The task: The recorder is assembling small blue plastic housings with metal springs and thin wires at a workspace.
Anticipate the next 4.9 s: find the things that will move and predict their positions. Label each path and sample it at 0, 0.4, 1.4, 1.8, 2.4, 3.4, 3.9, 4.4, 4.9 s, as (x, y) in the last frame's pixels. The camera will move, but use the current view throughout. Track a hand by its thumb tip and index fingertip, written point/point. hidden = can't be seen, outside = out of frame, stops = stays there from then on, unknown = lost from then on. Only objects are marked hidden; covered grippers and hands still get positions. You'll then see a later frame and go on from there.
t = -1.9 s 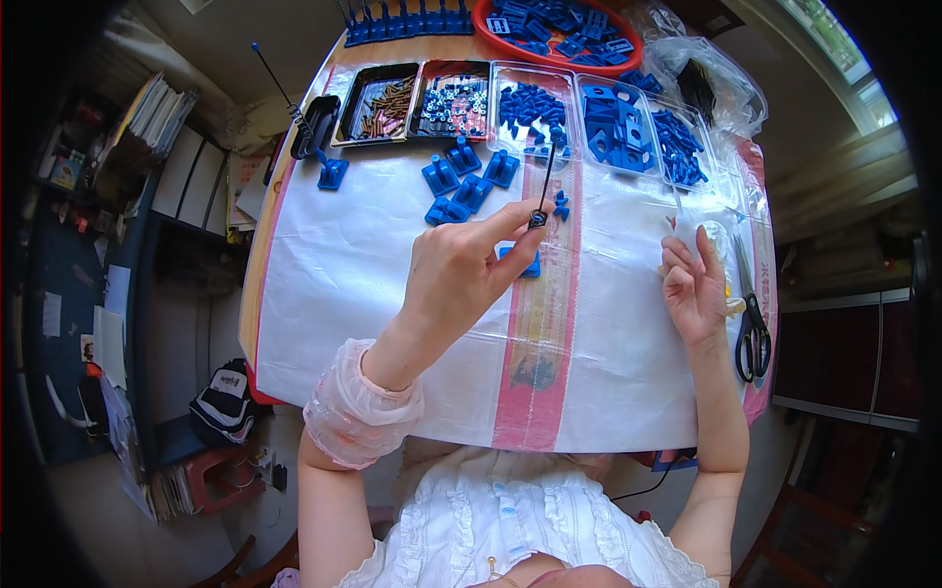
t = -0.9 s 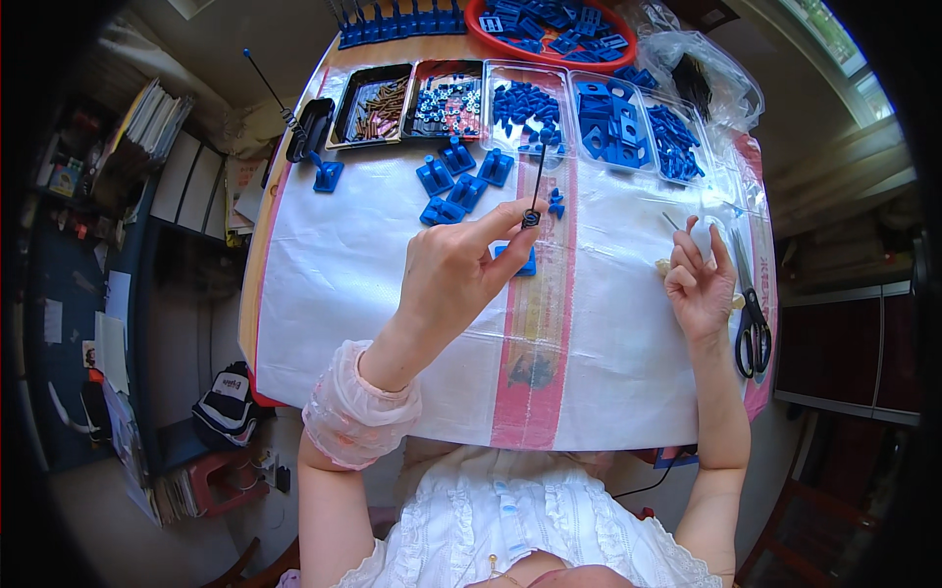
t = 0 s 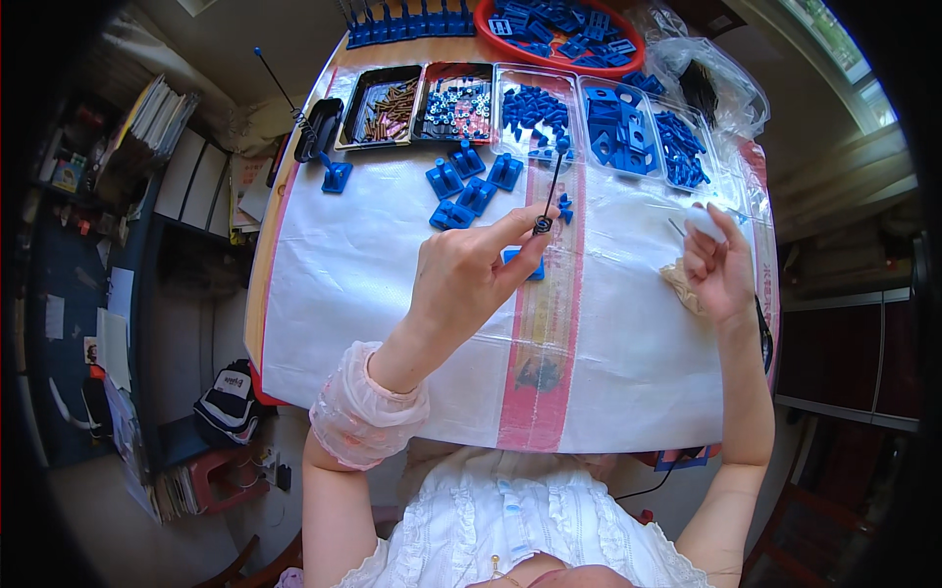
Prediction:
small white glue bottle: (704, 223) (655, 184) (617, 209) (615, 209) (615, 207) (615, 206) (619, 207) (637, 206) (672, 277)
right hand: (710, 208)/(694, 206) (658, 167)/(652, 175) (617, 188)/(615, 198) (615, 188)/(611, 196) (616, 186)/(613, 195) (617, 185)/(612, 194) (623, 186)/(616, 194) (636, 187)/(631, 195) (680, 260)/(667, 258)

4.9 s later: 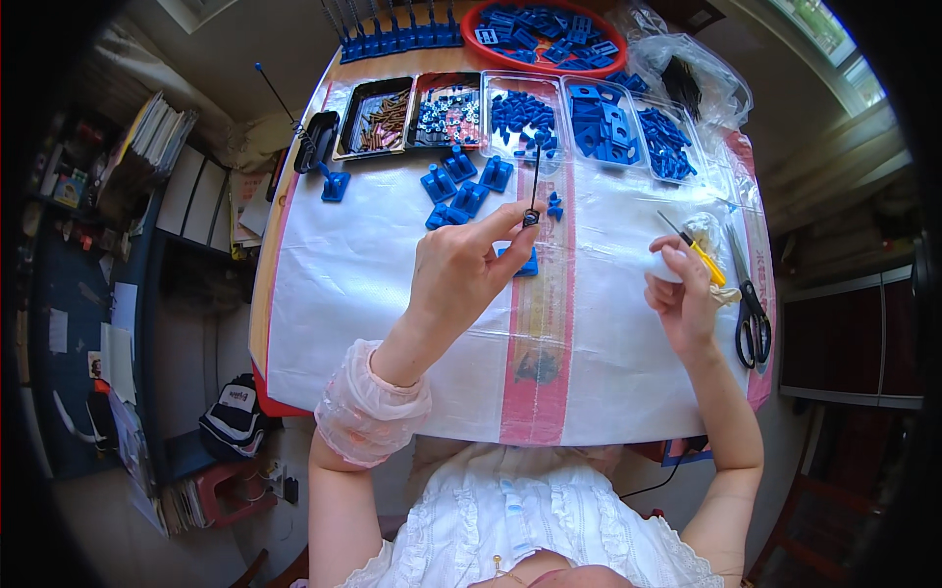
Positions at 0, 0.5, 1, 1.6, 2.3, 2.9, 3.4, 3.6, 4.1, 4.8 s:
small white glue bottle: (662, 266) (653, 274) (692, 272) (647, 242) (625, 232) stops
right hand: (669, 249)/(656, 248) (663, 262)/(646, 255) (691, 242)/(680, 257) (649, 223)/(641, 227) (630, 219)/(625, 208) stops

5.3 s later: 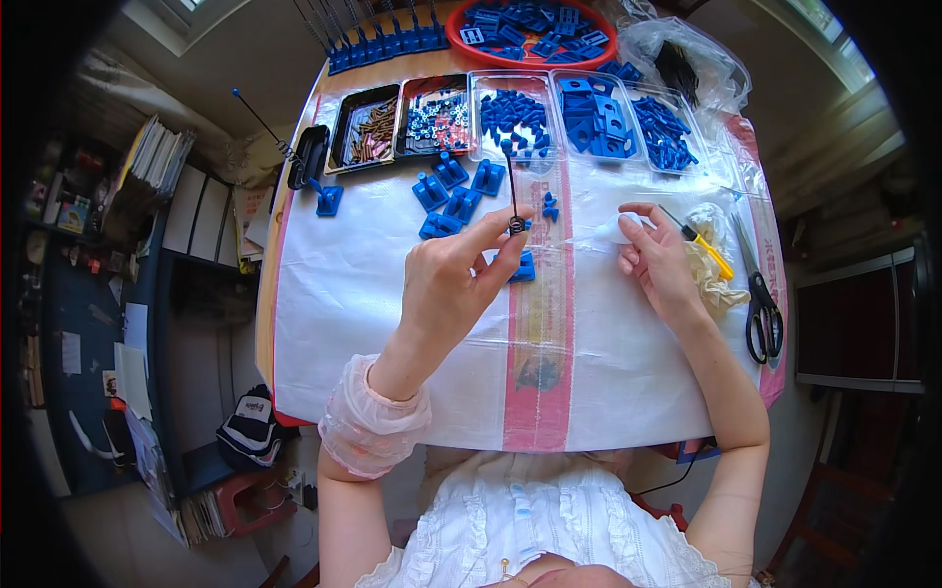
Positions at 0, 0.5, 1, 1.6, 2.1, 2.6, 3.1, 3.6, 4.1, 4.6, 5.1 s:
small white glue bottle: (621, 229) (625, 229) (624, 226) (624, 229) (623, 227) (623, 226) (625, 226) (626, 227) (709, 196) (659, 206) (650, 205)
right hand: (623, 218)/(621, 209) (627, 217)/(623, 208) (628, 216)/(624, 207) (625, 218)/(620, 209) (623, 216)/(619, 208) (623, 217)/(619, 209) (626, 220)/(622, 211) (624, 221)/(620, 211) (720, 198)/(716, 185) (645, 224)/(651, 200) (681, 231)/(694, 213)

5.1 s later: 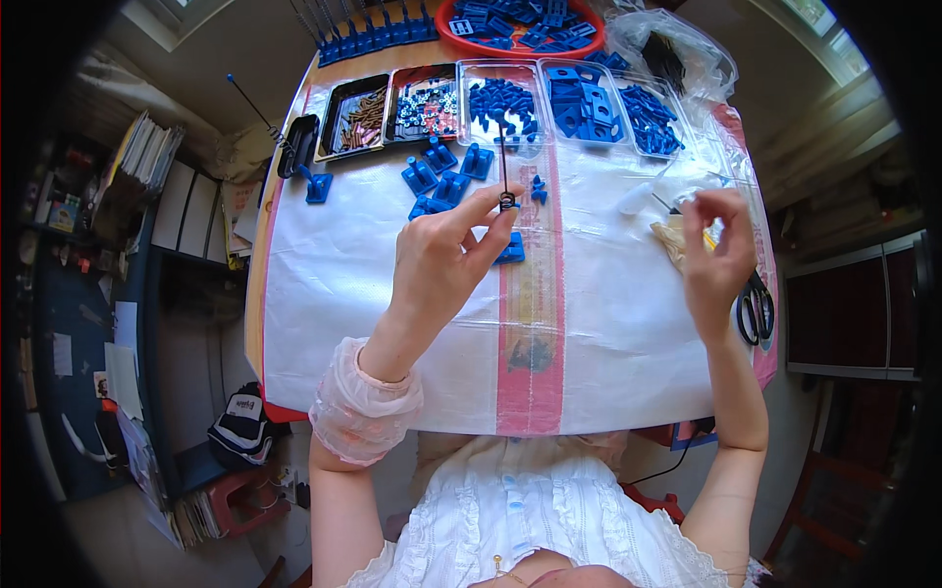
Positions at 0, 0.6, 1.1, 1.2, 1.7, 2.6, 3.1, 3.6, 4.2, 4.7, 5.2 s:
black coiled spring antenna with blue tip: (506, 194) (515, 192) (531, 194) (534, 198) (565, 202) (582, 207) (586, 210) stops
left hand: (514, 221)/(517, 195) (518, 222)/(509, 181) (507, 260)/(494, 208) (493, 275)/(485, 226) (506, 269)/(498, 244) stops
right hand: (668, 209)/(680, 191) (516, 233)/(511, 221) (516, 237)/(515, 228) (518, 237)/(517, 229) (530, 239)/(529, 229) (540, 248)/(534, 234) stops

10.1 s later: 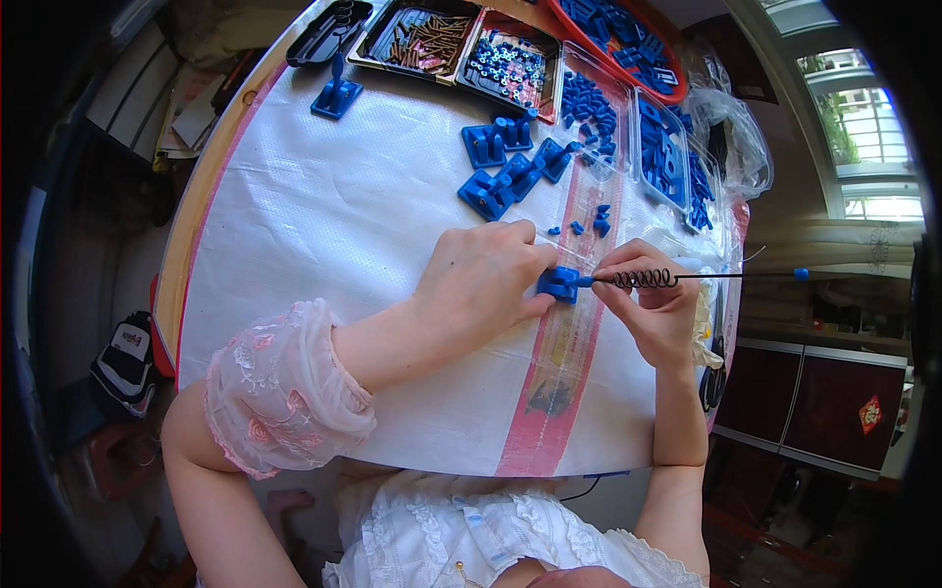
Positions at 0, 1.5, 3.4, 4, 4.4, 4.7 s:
black coiled spring antenna with blue tip: (671, 276) (672, 278) (706, 300) (702, 311) stops
blue plastic antenna base: (558, 284) hidden (565, 312) stops
right hand: (596, 288)/(599, 277) (595, 290)/(599, 277) (620, 317)/(626, 307) (614, 319)/(618, 307) stops

